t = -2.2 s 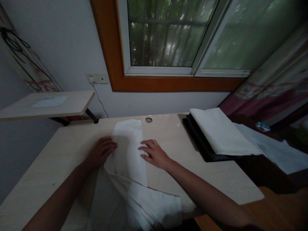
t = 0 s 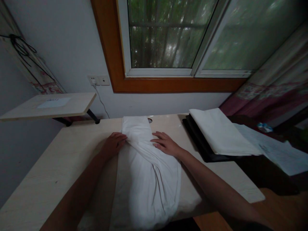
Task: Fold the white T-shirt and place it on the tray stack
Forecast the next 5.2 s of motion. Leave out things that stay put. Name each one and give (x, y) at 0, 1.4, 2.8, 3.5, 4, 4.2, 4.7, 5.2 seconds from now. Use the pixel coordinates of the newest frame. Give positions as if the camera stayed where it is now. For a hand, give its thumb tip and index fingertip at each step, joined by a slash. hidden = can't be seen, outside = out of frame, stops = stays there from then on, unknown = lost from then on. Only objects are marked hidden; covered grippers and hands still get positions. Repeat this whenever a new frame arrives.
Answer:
white T-shirt: (142, 171) (143, 170) (138, 168) (138, 163) (137, 153) (138, 157) stops
left hand: (124, 141)/(128, 138) (120, 153)/(122, 152) (121, 194)/(124, 190) (122, 187)/(124, 187) (121, 168)/(123, 166) (123, 175)/(125, 174) (121, 180)/(123, 180) (125, 186)/(126, 186)
right hand: (155, 145)/(151, 141) (171, 150)/(173, 149) (149, 157)/(146, 152) (150, 152)/(147, 145) (148, 144)/(144, 138) (148, 155)/(144, 149) (152, 194)/(151, 177) (168, 183)/(166, 181)

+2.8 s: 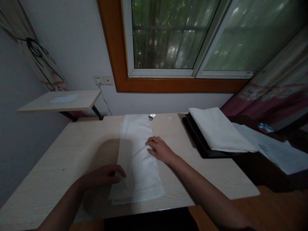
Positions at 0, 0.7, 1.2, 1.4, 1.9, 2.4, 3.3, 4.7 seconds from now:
white T-shirt: (137, 159) (137, 155) (136, 146) (137, 149) (138, 149) (139, 150) (138, 151) (139, 153)
left hand: (121, 179)/(124, 177) (122, 173)/(124, 175) (121, 157)/(123, 157) (123, 164)/(125, 164) (122, 167)/(123, 168) (125, 173)/(126, 174) (119, 178)/(121, 180) (125, 158)/(125, 160)
right hand: (148, 150)/(145, 145) (149, 145)/(146, 139) (148, 139)/(144, 133) (146, 148)/(143, 142) (149, 182)/(148, 167) (164, 172)/(162, 171) (168, 179)/(165, 181) (159, 176)/(165, 178)

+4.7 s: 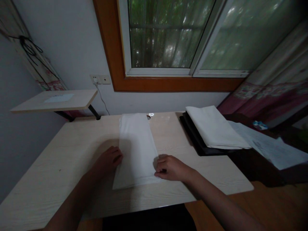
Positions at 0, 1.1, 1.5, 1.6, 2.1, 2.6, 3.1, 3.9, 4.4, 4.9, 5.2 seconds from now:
white T-shirt: (136, 151) (138, 160) (138, 161) (138, 161) (138, 161) (138, 160) (138, 161) (137, 161) (130, 159) stops
left hand: (122, 157)/(122, 159) (122, 164)/(119, 172) (118, 138)/(120, 138) (119, 135)/(120, 134) (125, 130)/(124, 130) (122, 127)/(121, 126) (124, 128)/(122, 123) (137, 132)/(138, 125) (130, 129)/(132, 123) (145, 170)/(152, 157) (147, 193)/(158, 182)
right hand: (156, 174)/(162, 176) (154, 156)/(157, 161) (153, 152)/(153, 153) (153, 152)/(153, 154) (153, 153)/(154, 156) (154, 152)/(154, 156) (153, 153)/(154, 156) (151, 165)/(152, 158) (151, 175)/(146, 160) (159, 146)/(152, 142) (157, 151)/(146, 149)

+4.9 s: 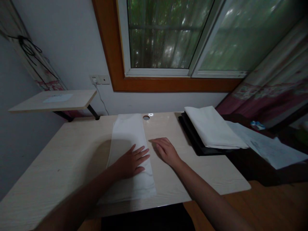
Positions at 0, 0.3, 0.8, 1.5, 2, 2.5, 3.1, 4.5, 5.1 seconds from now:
white T-shirt: (128, 158) (129, 158) (129, 160) (129, 162) (130, 163) (130, 163) (130, 163) (133, 158) (132, 151)
left hand: (143, 170)/(150, 157) (145, 192)/(157, 182) (137, 160)/(143, 155) (123, 145)/(126, 137) (113, 151)/(119, 144) (109, 160)/(116, 153) (110, 160)/(117, 158) (116, 162)/(118, 167) (112, 159)/(122, 152)
right hand: (157, 146)/(151, 142) (155, 151)/(145, 149) (154, 152)/(145, 150) (153, 154)/(147, 156) (155, 155)/(148, 157) (152, 157)/(146, 155) (147, 165)/(145, 162) (151, 148)/(151, 151) (151, 153)/(141, 147)

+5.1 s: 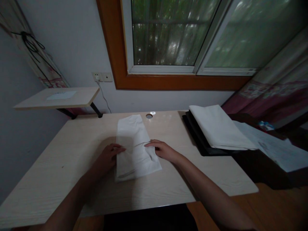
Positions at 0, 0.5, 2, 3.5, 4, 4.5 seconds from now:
white T-shirt: (135, 150) (136, 158) (137, 166) stops
left hand: (115, 157)/(125, 150) (118, 164)/(126, 160) (123, 145)/(120, 142) (119, 140)/(117, 135) (122, 142)/(118, 136) (119, 141)/(119, 137)
right hand: (154, 152)/(145, 146) (154, 164)/(147, 161) (153, 146)/(152, 139) (155, 142)/(154, 141) (154, 141)/(153, 139) (155, 140)/(155, 135)

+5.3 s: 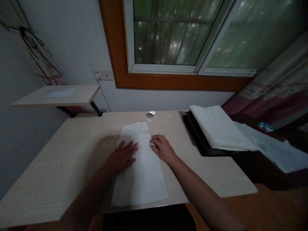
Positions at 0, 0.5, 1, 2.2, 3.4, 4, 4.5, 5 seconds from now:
white T-shirt: (138, 165) (134, 161) (134, 161) (137, 174) (135, 158) (136, 157) stops
left hand: (134, 160)/(140, 150) (121, 146)/(120, 136) (120, 147)/(125, 139) (121, 149)/(122, 140) (117, 128)/(116, 123) (119, 128)/(117, 123) (119, 129)/(116, 122) (136, 142)/(137, 134)
right hand: (152, 146)/(149, 143) (151, 145)/(149, 139) (152, 147)/(145, 141) (153, 149)/(156, 146) unknown

